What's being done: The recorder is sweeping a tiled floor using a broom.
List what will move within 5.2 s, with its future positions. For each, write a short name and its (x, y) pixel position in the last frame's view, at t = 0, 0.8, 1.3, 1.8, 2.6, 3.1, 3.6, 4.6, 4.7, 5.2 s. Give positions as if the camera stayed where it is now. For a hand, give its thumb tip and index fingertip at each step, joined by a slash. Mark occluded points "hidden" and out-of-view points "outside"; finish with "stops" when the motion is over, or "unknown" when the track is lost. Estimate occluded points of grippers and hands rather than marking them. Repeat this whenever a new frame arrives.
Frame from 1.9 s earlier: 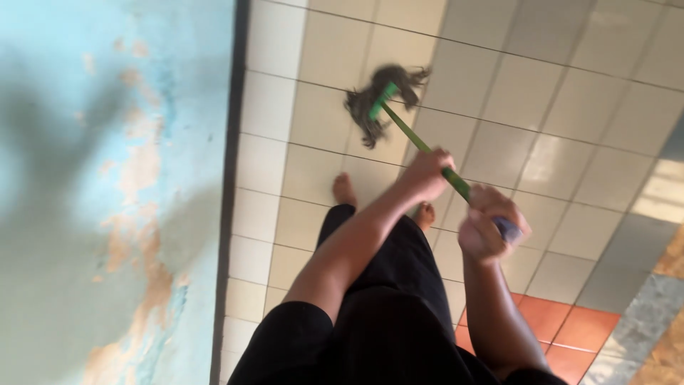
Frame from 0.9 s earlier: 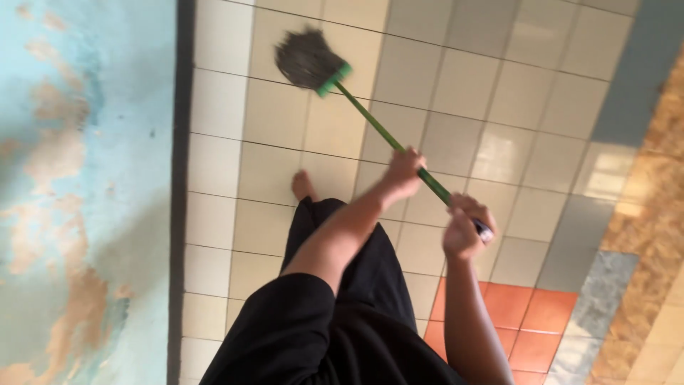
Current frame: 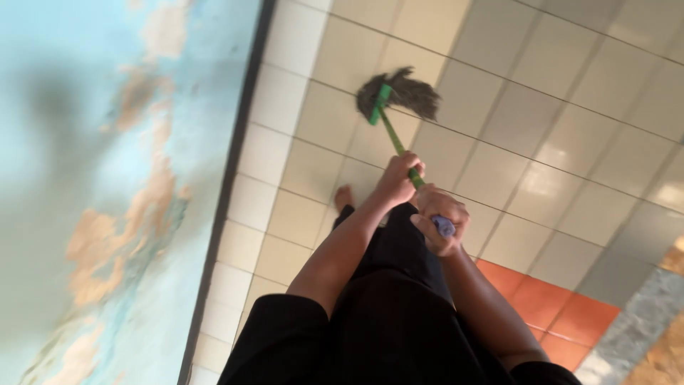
green-handled string mop: (398, 145) (392, 166) (531, 230) (435, 186) (320, 145) (550, 227) (563, 236) (344, 139) (382, 159) (598, 263)
left hand: (422, 168)/(418, 174) (426, 186)/(424, 190) (559, 259)/(553, 258) (466, 208)/(465, 212) (355, 166)/(358, 166) (562, 254)/(556, 254) (566, 266)/(557, 265) (374, 162)/(370, 162) (405, 177)/(405, 173) (624, 306)/(608, 299)
right hand: (416, 218)/(426, 220) (460, 237)/(466, 236) (628, 327)/(636, 332) (509, 262)/(516, 259) (387, 204)/(391, 203) (626, 319)/(635, 321) (613, 326)/(628, 328) (411, 204)/(419, 209) (454, 223)/(460, 225) outside

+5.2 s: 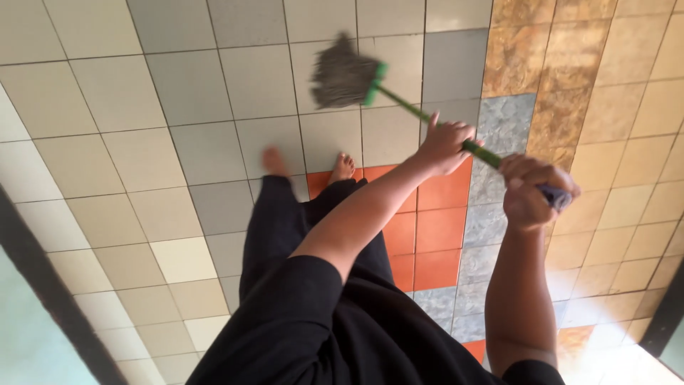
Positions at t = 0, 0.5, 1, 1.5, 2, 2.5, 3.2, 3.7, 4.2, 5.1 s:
green-handled string mop: (421, 115) (302, 111) (107, 128) (323, 115) (496, 78) (371, 79) (258, 90) (493, 97) (519, 88) (549, 67)
left hand: (481, 141)/(469, 141) (363, 129)/(361, 139) (174, 119)/(173, 125) (384, 125)/(385, 126) (518, 109)/(507, 118) (410, 108)/(401, 118) (307, 96)/(302, 103) (522, 118)/(511, 112) (516, 98)/(504, 100) (582, 80)/(567, 86)
right hand: (522, 185)/(527, 186) (386, 172)/(393, 169) (158, 141)/(167, 139) (427, 147)/(431, 142) (513, 130)/(518, 129) (414, 148)/(424, 143) (335, 120)/(343, 118) outside outside/(675, 120) outside

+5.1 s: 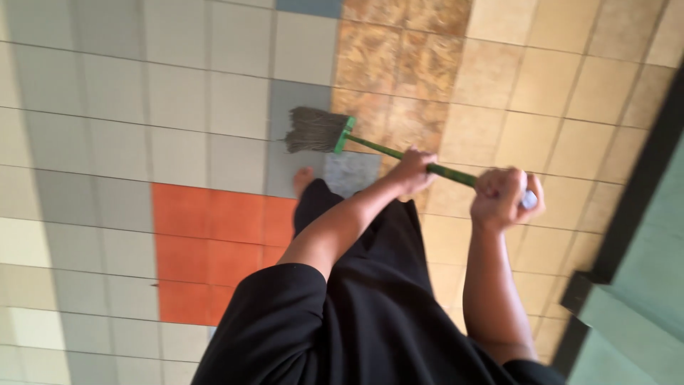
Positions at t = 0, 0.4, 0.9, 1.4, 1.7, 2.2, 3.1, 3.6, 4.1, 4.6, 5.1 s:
green-handled string mop: (391, 153) (471, 154) (360, 141) (237, 150) (338, 151) (528, 171) (320, 132) (436, 157) (630, 193) (520, 169) (376, 147)
left hand: (441, 168)/(429, 171) (516, 182)/(500, 188) (413, 162)/(404, 172) (283, 153)/(281, 160) (390, 163)/(383, 170) (555, 204)/(548, 203) (347, 149)/(347, 156) (459, 181)/(460, 183) (632, 231)/(626, 230) (525, 201)/(524, 199) (394, 159)/(394, 160)
right hand: (517, 170)/(509, 190) (616, 204)/(609, 228) (461, 167)/(464, 185) (300, 158)/(301, 174) (449, 168)/(448, 185) (653, 217)/(646, 242) (387, 163)/(385, 159) (567, 198)/(560, 214) outside (642, 238)/(633, 248) (476, 179)/(470, 195)

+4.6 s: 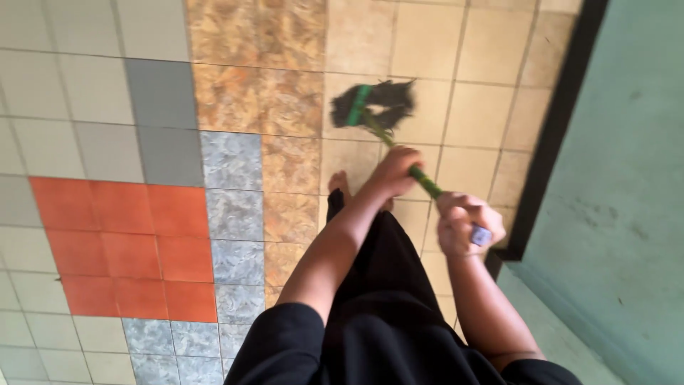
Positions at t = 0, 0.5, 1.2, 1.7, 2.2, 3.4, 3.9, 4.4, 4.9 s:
green-handled string mop: (387, 140) (251, 125) (519, 189) (387, 187) (328, 150) (506, 196) (502, 229) (496, 257) (365, 220)
left hand: (419, 173)/(417, 172) (299, 136)/(298, 136) (533, 221)/(527, 220) (410, 211)/(413, 204) (355, 165)/(358, 165) (472, 218)/(477, 218) (478, 269)/(487, 269) (481, 291)/(483, 289) (383, 216)/(381, 218)
right hand: (460, 209)/(462, 220) (324, 153)/(321, 170) (626, 294)/(615, 309) (481, 252)/(477, 257) (413, 222)/(407, 233) (523, 301)/(512, 300) (558, 360)/(541, 360) (554, 365)/(542, 371) (441, 259)/(437, 271)

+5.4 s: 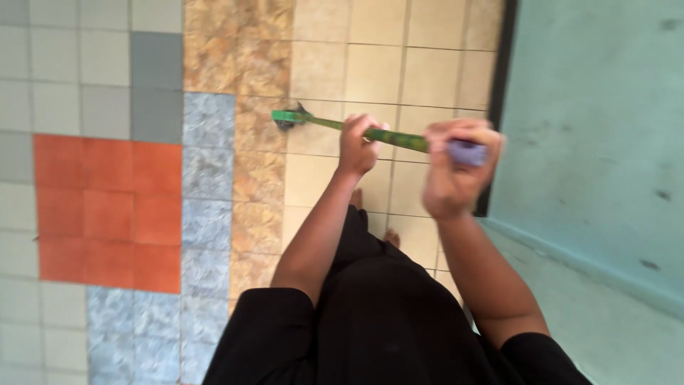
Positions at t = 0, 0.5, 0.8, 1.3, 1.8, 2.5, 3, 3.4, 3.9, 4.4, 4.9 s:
green-handled string mop: (337, 125) (481, 170) (487, 206) (480, 147) (378, 149) (524, 214) (504, 214) (348, 199) (348, 180) (546, 172) (429, 165)
left hand: (378, 125)/(375, 128) (501, 212)/(496, 205) (479, 256)/(483, 253) (489, 198)/(492, 188) (408, 174)/(402, 171) (564, 249)/(557, 245) (534, 249)/(522, 247) (389, 218)/(379, 217) (396, 190)/(386, 185) (579, 202)/(562, 204) (478, 196)/(473, 196)
right hand: (437, 139)/(462, 136) (588, 235)/(583, 245) (557, 291)/(537, 295) (567, 238)/(548, 243) (461, 183)/(454, 196) (682, 287)/(672, 306) (577, 282)/(573, 294) (414, 230)/(414, 237) (439, 199)/(428, 210) (627, 231)/(613, 242) (524, 206)/(523, 221)

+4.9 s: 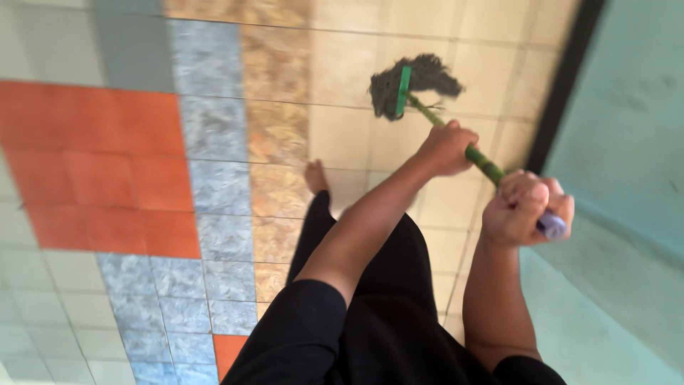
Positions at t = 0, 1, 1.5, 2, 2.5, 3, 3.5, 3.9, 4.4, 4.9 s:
green-handled string mop: (434, 119) (390, 117) (467, 174) (283, 138) (234, 116) (418, 133) (294, 56) outside (310, 56) (356, 111)
left hand: (473, 156)/(468, 155) (447, 152)/(436, 154) (485, 206)/(478, 205) (339, 165)/(335, 164) (299, 127)/(292, 127) (462, 174)/(453, 173) (359, 105)/(356, 105) (250, 30)/(245, 37) (376, 103)/(369, 103) (403, 155)/(399, 155)
right hand: (544, 189)/(535, 202) (519, 210)/(505, 218) (491, 230)/(482, 243) (348, 194)/(349, 206) (321, 143)/(316, 154) (487, 225)/(472, 239) (386, 120)/(385, 141) (196, 0)/(205, 29) (394, 134)/(387, 147) (396, 180)/(393, 198)

